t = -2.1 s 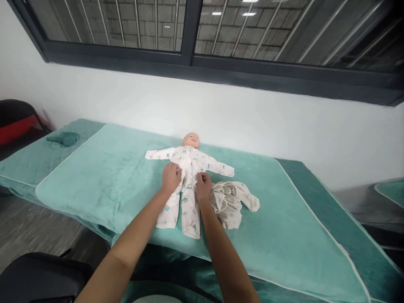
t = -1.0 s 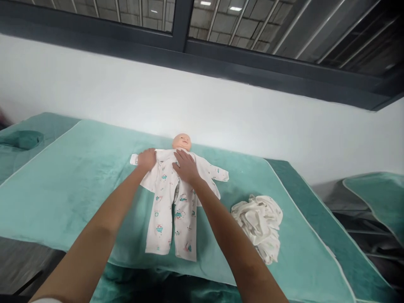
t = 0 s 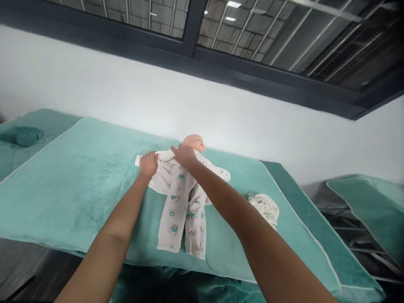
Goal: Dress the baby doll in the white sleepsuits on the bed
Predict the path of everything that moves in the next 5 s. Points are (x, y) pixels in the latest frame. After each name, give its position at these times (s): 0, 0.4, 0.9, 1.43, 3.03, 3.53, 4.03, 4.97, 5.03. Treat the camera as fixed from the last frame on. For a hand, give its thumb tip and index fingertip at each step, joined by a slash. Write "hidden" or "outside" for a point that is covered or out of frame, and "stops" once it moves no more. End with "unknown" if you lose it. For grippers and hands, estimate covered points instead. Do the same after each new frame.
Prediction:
baby doll: (187, 172) (190, 174) (186, 176) (187, 174) (181, 168) (175, 168) (175, 170) (177, 166) (177, 166)
white baby top with teal print: (172, 175) (169, 178) (167, 179) (168, 176) hidden (202, 184) (206, 189) (212, 195) (212, 195)
white baby trousers with teal print: (185, 210) (185, 210) (185, 210) (185, 210) (185, 210) (185, 210) (185, 210) (175, 212) (175, 218)
left hand: (157, 155)/(156, 155) (154, 159)/(154, 160) (156, 165)/(156, 155) (155, 164)/(154, 154) (201, 166)/(202, 164) (195, 160)/(196, 160) (205, 165)/(205, 162) (170, 165)/(169, 168) (170, 166)/(168, 169)
right hand: (176, 156)/(173, 149) (182, 156)/(180, 150) (170, 159)/(171, 154) (210, 175)/(209, 166) unknown

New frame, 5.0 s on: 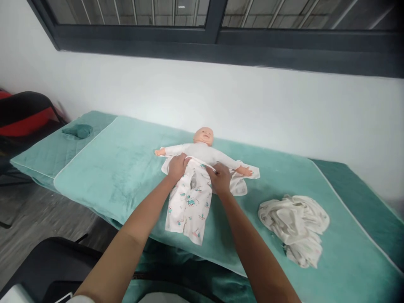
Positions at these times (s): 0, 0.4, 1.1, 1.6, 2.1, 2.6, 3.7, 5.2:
baby doll: (199, 157) (199, 157) (199, 157) (199, 157) (199, 157) (196, 160) (147, 143) (147, 142)
white baby top with teal print: (235, 181) (235, 181) (235, 181) (235, 181) (235, 181) (235, 181) (235, 181) (161, 214)
white baby trousers with teal print: (190, 202) (188, 206) (189, 211) (189, 218) (164, 208) (150, 198) (150, 198) (160, 227)
left hand: (188, 156)/(187, 159) (183, 183)/(181, 177) (180, 197)/(178, 194) (178, 228)/(183, 207) (152, 197)/(154, 181) (183, 183)/(180, 173) (134, 155)/(134, 147) unknown
right hand: (207, 164)/(213, 172) (207, 189)/(212, 188) (207, 201)/(208, 203) (198, 233)/(201, 221) (177, 229)/(176, 208) (208, 148)/(216, 143) (172, 136)/(177, 131) (176, 232)/(170, 206)

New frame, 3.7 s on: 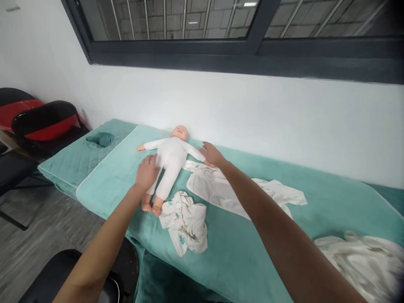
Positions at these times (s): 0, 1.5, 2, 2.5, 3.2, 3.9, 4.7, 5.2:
white baby top with teal print: (230, 190) (195, 237) hidden hidden hidden hidden hidden hidden
white baby trousers with teal print: (185, 221) (196, 263) hidden hidden hidden hidden hidden hidden
cream long-sleeved baby top: (363, 263) (363, 263) (363, 263) (363, 263) (363, 263) (363, 263) (323, 232) (303, 203)
cream baby trousers: outside outside outside outside outside outside (233, 235) (274, 265)
right hand: (200, 148)/(203, 143) (229, 281)/(210, 238) outside (246, 292)/(235, 288) outside outside (305, 240)/(309, 225) (362, 226)/(335, 211)

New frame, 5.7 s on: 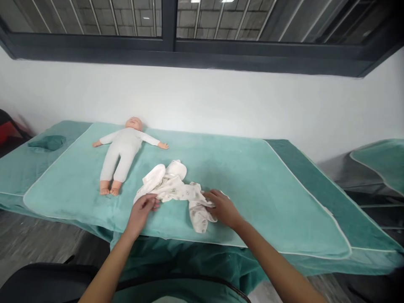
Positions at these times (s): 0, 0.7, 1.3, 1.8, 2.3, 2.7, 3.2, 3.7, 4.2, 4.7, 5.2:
cream long-sleeved baby top: (162, 181) (158, 179) (159, 187) (165, 200) (165, 183) (183, 172) (192, 181) (183, 178) (183, 168) stops
cream baby trousers: (199, 207) (239, 198) (248, 208) (265, 208) stops
left hand: (155, 198)/(157, 196) (135, 177)/(135, 171) (139, 176)/(137, 164) (161, 178)/(159, 173) (154, 173)/(157, 171) (152, 163)/(151, 161) (152, 159)/(150, 159) unknown
right hand: (206, 206)/(201, 196) (251, 209)/(243, 192) (256, 212)/(246, 199) (162, 181)/(162, 177) (185, 164)/(187, 161) (222, 159)/(214, 155) (224, 159)/(219, 158) (187, 167)/(189, 162) (194, 159)/(191, 153) (198, 177)/(195, 172) (210, 187)/(205, 185)

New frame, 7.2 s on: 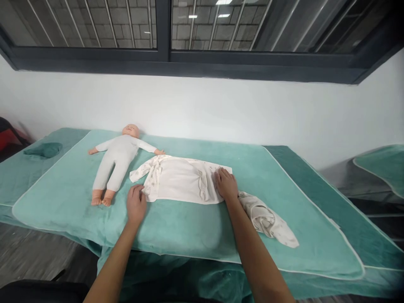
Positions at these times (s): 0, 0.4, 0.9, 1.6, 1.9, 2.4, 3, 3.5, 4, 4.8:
baby doll: (121, 151) (121, 151) (121, 151) (121, 151) (121, 151) (121, 151) (123, 151) (127, 149) (179, 169) (185, 173)
cream long-sleeved baby top: (183, 179) (184, 180) (183, 181) (180, 181) (181, 180) (185, 181) (197, 186) (197, 186) (197, 186) (167, 182)
left hand: (141, 193)/(145, 187) (136, 177)/(139, 171) (141, 182)/(147, 174) (138, 179)/(141, 177) (137, 179)/(141, 176) (128, 176)/(131, 170) (109, 159)/(115, 161) (115, 154)/(120, 154) (174, 178)/(173, 171) (168, 173)/(171, 173)
right hand: (216, 174)/(216, 170) (220, 174)/(219, 171) (224, 173)/(221, 171) (174, 168)/(177, 161) (175, 168)/(182, 161) (172, 186)/(173, 177) (136, 136)/(143, 137) (130, 129)/(141, 125) (182, 146)/(187, 142) (160, 154)/(160, 153)

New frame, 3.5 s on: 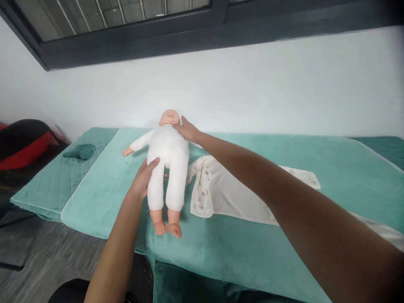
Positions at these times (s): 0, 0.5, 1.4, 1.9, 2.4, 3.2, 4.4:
baby doll: (169, 150) (247, 176) (248, 179) (250, 179) (246, 178) (253, 178) (253, 178)
cream long-sleeved baby top: (235, 190) (235, 190) (203, 183) (198, 183) (196, 183) (199, 180) (200, 167)
left hand: (160, 158)/(161, 156) (254, 194)/(239, 181) (229, 182)/(228, 180) (196, 161)/(194, 164) (193, 163)/(188, 164) (229, 159)/(230, 156) (223, 192)/(220, 186)
right hand: (170, 124)/(180, 117) (246, 143)/(246, 136) (211, 155)/(209, 153) (210, 162)/(204, 154) (206, 166)/(208, 162) (285, 161)/(282, 154) (277, 172)/(270, 167)

